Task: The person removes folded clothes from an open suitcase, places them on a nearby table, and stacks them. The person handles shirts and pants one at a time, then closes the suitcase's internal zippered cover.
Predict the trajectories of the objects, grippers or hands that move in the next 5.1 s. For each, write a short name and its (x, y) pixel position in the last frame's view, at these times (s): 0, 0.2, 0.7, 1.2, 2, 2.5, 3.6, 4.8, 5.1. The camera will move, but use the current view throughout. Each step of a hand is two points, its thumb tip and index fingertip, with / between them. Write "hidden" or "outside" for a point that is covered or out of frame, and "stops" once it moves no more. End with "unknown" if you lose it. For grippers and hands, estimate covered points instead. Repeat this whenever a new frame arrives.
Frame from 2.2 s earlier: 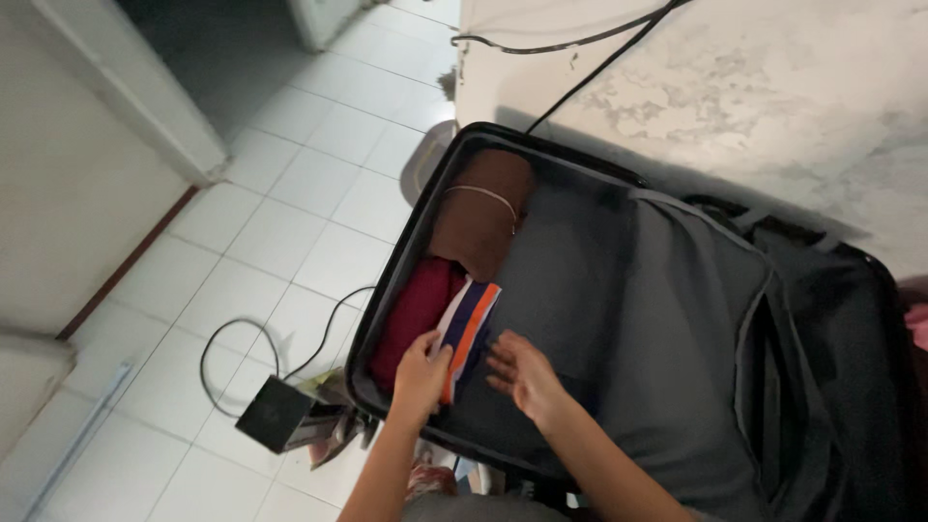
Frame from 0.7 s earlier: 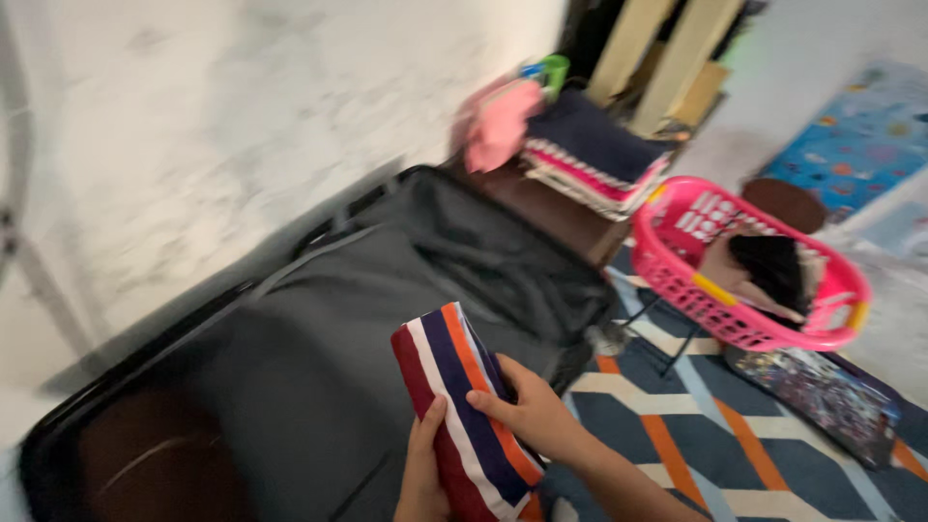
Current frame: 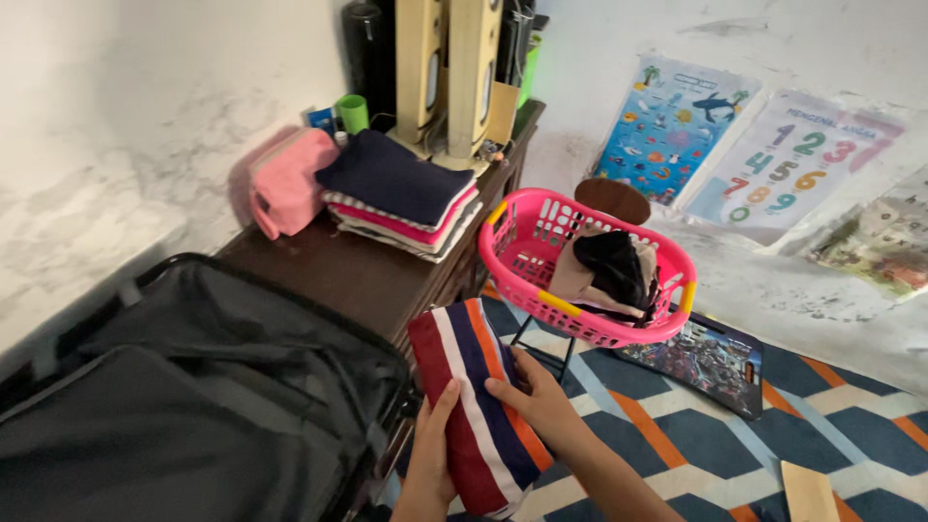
white and navy jersey with stripes: (476, 403) (502, 354) (519, 239) (519, 178) (493, 147) (469, 141) (426, 143) (412, 141) (414, 130)
left hand: (452, 384)/(457, 373) (477, 335)/(486, 330) (487, 227)/(515, 222) (480, 173)/(505, 162) (449, 146)/(476, 133) (435, 129)/(465, 119) (370, 142)/(361, 143) (406, 167)/(376, 184) (432, 160)/(390, 182)
right hand: (490, 382)/(488, 355) (533, 328)/(522, 322) (550, 224)/(539, 218) (529, 157)/(512, 160) (499, 108)/(463, 85) (474, 101)/(463, 94) (436, 124)/(430, 105) (438, 131)/(429, 113) (442, 125)/(437, 108)

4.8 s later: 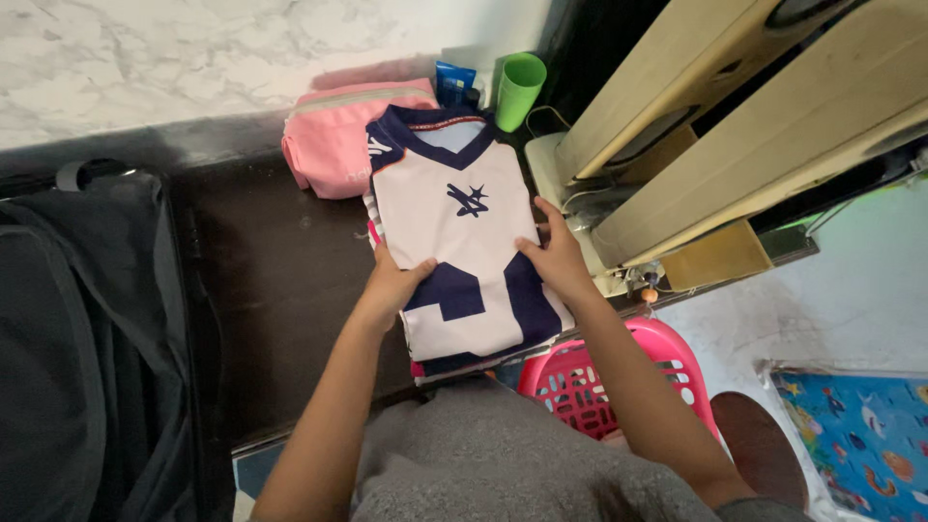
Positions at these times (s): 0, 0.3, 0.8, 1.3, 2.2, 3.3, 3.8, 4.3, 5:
white and navy jersey with stripes: (461, 239) (463, 235) (456, 232) (454, 221) stops
left hand: (430, 260)/(392, 241) (457, 289)/(394, 263) (476, 277)/(429, 231) (483, 289)/(449, 249) (482, 275)/(461, 253) outside outside outside outside
right hand: (519, 243)/(538, 202) (527, 243)/(549, 209) (517, 252)/(534, 212) (482, 207)/(493, 166) (488, 205)/(494, 170) outside outside outside outside

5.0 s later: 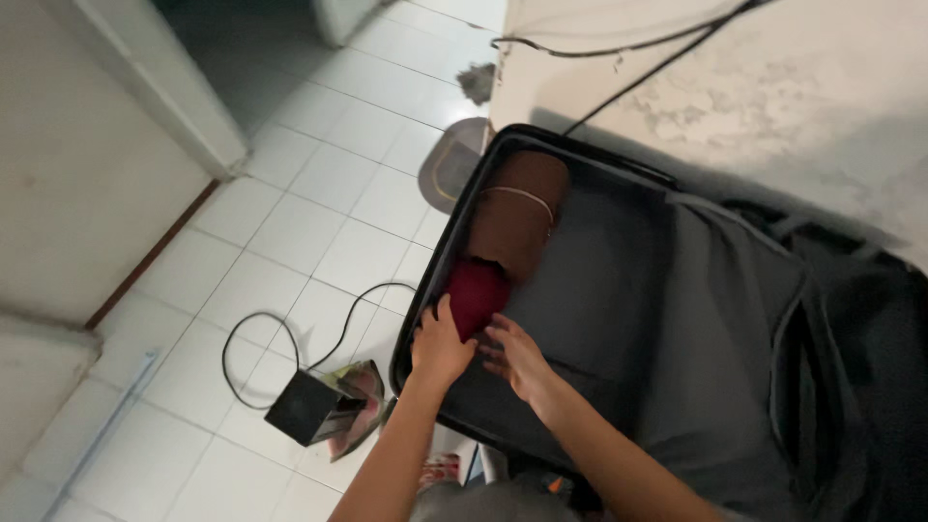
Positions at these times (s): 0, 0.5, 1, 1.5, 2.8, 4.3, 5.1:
maroon folded garment: (473, 297) (519, 365) (602, 433) outside outside outside outside
left hand: (472, 345)/(444, 298) (494, 360)/(516, 329) (607, 410)/(599, 382) outside outside outside outside
right hand: (494, 332)/(496, 318) (566, 343)/(533, 343) (680, 417)/(685, 401) outside outside outside outside

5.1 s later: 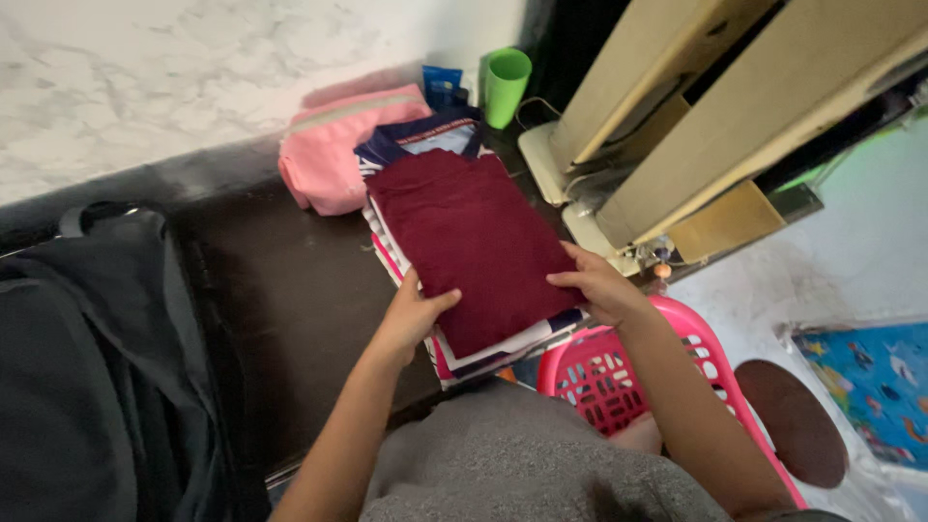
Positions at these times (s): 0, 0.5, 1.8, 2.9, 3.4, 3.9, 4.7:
maroon folded garment: (471, 246) (451, 249) (455, 221) stops
left hand: (459, 284)/(424, 254) (445, 299)/(386, 249) (225, 405)/(189, 391) outside outside outside outside
right hand: (548, 275)/(541, 241) (544, 287)/(564, 228) (329, 329)/(297, 292) outside outside outside outside

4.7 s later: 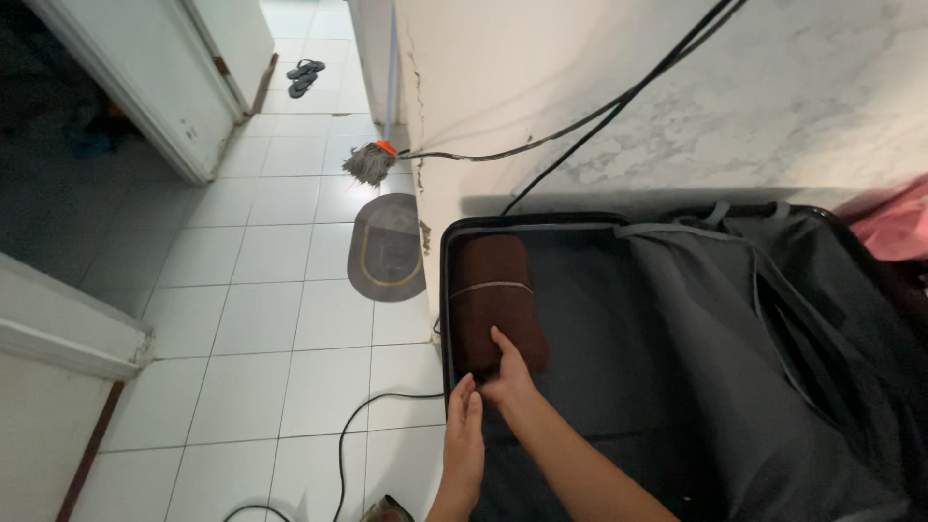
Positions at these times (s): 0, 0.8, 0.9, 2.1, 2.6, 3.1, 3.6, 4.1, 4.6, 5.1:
brown zip-up hoodie: (497, 302) (569, 430) (596, 441) outside outside outside outside outside outside outside
left hand: (472, 391)/(469, 376) (521, 369)/(514, 393) (563, 378)/(551, 399) outside outside outside outside outside outside outside
right hand: (493, 325)/(474, 330) (630, 442)/(598, 448) (656, 468)/(625, 475) outside outside outside outside outside outside outside

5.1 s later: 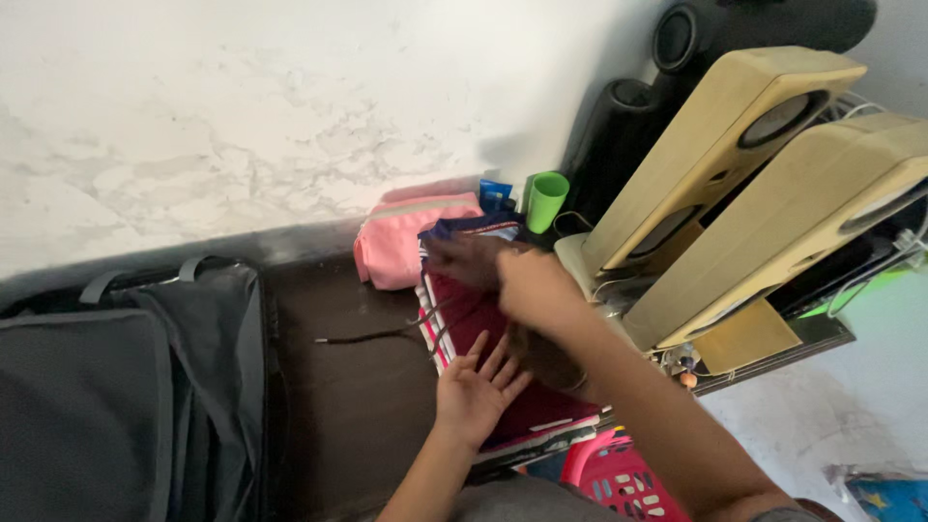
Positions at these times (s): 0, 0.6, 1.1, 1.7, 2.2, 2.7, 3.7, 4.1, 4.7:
brown zip-up hoodie: (515, 297) (518, 316) (506, 334) (500, 328) (500, 328) (500, 328) hidden hidden hidden
left hand: (470, 357)/(490, 333) (457, 309)/(456, 299) (445, 332)/(429, 322) (522, 362)/(507, 317) (495, 382)/(468, 344) outside outside outside outside
right hand: (513, 289)/(515, 278) (589, 296)/(576, 289) (560, 317)/(558, 299) (525, 350)/(531, 305) (506, 348)/(511, 299) (203, 514)/(197, 451) outside unknown

